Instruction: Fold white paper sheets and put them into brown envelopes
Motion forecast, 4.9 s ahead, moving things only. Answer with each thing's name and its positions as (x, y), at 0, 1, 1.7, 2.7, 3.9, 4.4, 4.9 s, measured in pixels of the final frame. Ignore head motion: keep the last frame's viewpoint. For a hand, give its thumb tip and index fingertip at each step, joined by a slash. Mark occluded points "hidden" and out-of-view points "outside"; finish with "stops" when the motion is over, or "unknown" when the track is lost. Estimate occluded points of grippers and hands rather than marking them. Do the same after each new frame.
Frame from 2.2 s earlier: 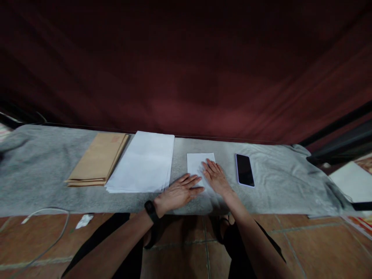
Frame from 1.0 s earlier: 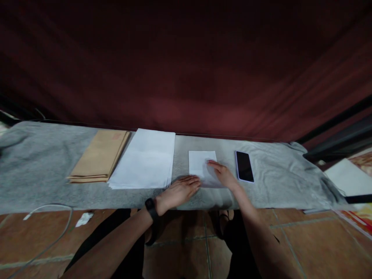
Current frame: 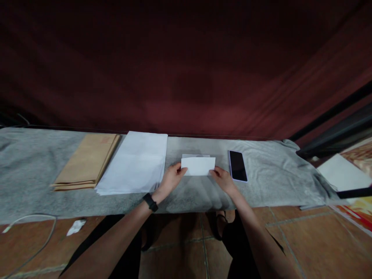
left hand: (187, 169)/(185, 172) (185, 156)/(184, 157) (186, 167)/(183, 161) (182, 183)/(184, 181) (178, 161)/(177, 161) stops
right hand: (210, 172)/(212, 177) (213, 164)/(215, 169) (214, 176)/(207, 163) (207, 180)/(204, 179) (204, 162)/(207, 158) (193, 167)/(192, 159) (190, 169)/(193, 160)

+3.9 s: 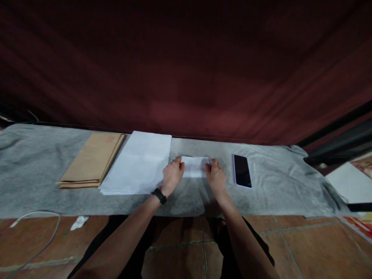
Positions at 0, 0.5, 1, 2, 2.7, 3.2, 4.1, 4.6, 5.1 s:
left hand: (182, 164)/(180, 163) (182, 163)/(180, 161) (182, 163)/(180, 160) (196, 178)/(193, 164) (193, 178)/(193, 166) (186, 175)/(186, 163) (192, 168)/(190, 158) (188, 169)/(186, 158) (186, 170)/(185, 158)
right hand: (208, 166)/(211, 162) (197, 170)/(195, 162) (194, 172)/(196, 162) (200, 174)/(202, 163) (199, 175)/(198, 164) (201, 174)/(203, 163) (205, 173)/(207, 163) (197, 173)/(198, 163) (202, 176)/(205, 164)

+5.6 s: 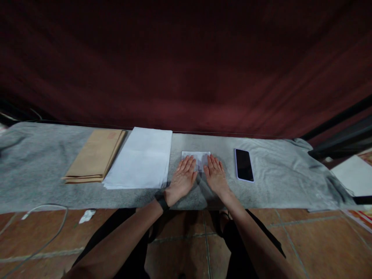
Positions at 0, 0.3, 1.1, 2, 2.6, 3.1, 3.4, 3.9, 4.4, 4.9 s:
folded white paper sheet: (196, 162) (196, 162) (196, 162) (196, 161) (196, 161) (196, 162) (195, 164) (204, 157) (199, 164) (199, 167)
left hand: (194, 172)/(195, 160) (196, 179)/(200, 165) (192, 179)/(185, 164) (192, 166)/(193, 155) (184, 164)/(182, 153) (184, 162)/(182, 154) (187, 164)/(187, 160) (190, 153)/(189, 150) (188, 163)/(183, 144) (187, 161)/(191, 150)
right hand: (205, 168)/(207, 157) (192, 173)/(193, 161) (205, 173)/(209, 161) (196, 165)/(198, 156) (207, 165)/(212, 156) (209, 166)/(213, 157) (210, 167)/(212, 155) (209, 162)/(204, 154) (213, 164)/(214, 159) (212, 171)/(214, 161)

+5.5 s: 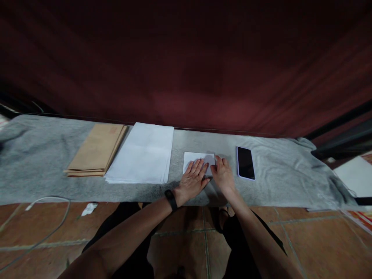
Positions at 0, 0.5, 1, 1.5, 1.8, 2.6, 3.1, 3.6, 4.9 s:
left hand: (208, 180)/(208, 165) (202, 180)/(205, 165) (193, 177)/(191, 162) (199, 169)/(201, 157) (199, 167)/(202, 156) (193, 167)/(188, 154) (192, 168)/(188, 155) (194, 168)/(193, 156) (200, 188)/(200, 172)
right hand: (213, 165)/(214, 156) (201, 175)/(203, 163) (207, 178)/(211, 164) (207, 166)/(208, 156) (201, 165)/(202, 156) (212, 168)/(215, 158) (201, 180)/(203, 165) (208, 182)/(210, 167) (204, 179)/(202, 167)

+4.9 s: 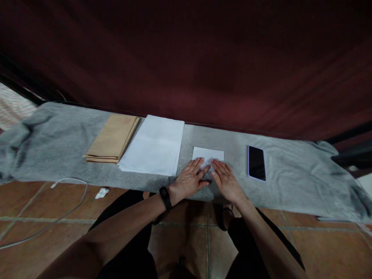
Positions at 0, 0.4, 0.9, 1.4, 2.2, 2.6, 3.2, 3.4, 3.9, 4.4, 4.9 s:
left hand: (208, 184)/(209, 167) (207, 184)/(209, 169) (207, 184)/(210, 169) (208, 184)/(208, 167) (220, 173)/(215, 158) (208, 166)/(203, 151) (206, 166)/(201, 151) stops
right hand: (213, 175)/(211, 163) (208, 167)/(206, 158) (210, 163)/(211, 153) (212, 174)/(215, 161) (216, 176)/(217, 163) (215, 177)/(218, 163) (213, 174)/(215, 162) (207, 177)/(208, 163) (215, 176)/(219, 162) (218, 174)/(222, 162) (212, 172)/(215, 160)

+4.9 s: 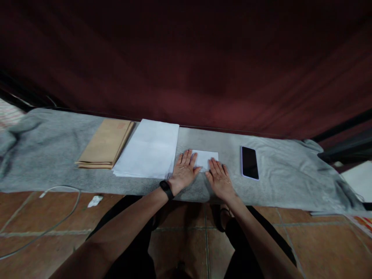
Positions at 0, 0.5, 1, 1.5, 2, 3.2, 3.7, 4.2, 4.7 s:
left hand: (200, 168)/(196, 154) (201, 170)/(204, 160) (209, 189)/(212, 172) (209, 190)/(208, 174) (207, 190)/(210, 173) (211, 176)/(210, 160) (206, 170)/(204, 156) (203, 168)/(199, 154) (204, 169)/(204, 156)
right hand: (207, 174)/(209, 161) (212, 168)/(214, 158) (215, 167)/(215, 157) (205, 167)/(203, 159) (212, 166)/(211, 156) (219, 168)/(220, 158) (219, 168)/(222, 159) (217, 167)/(218, 166) (217, 164)/(216, 165)

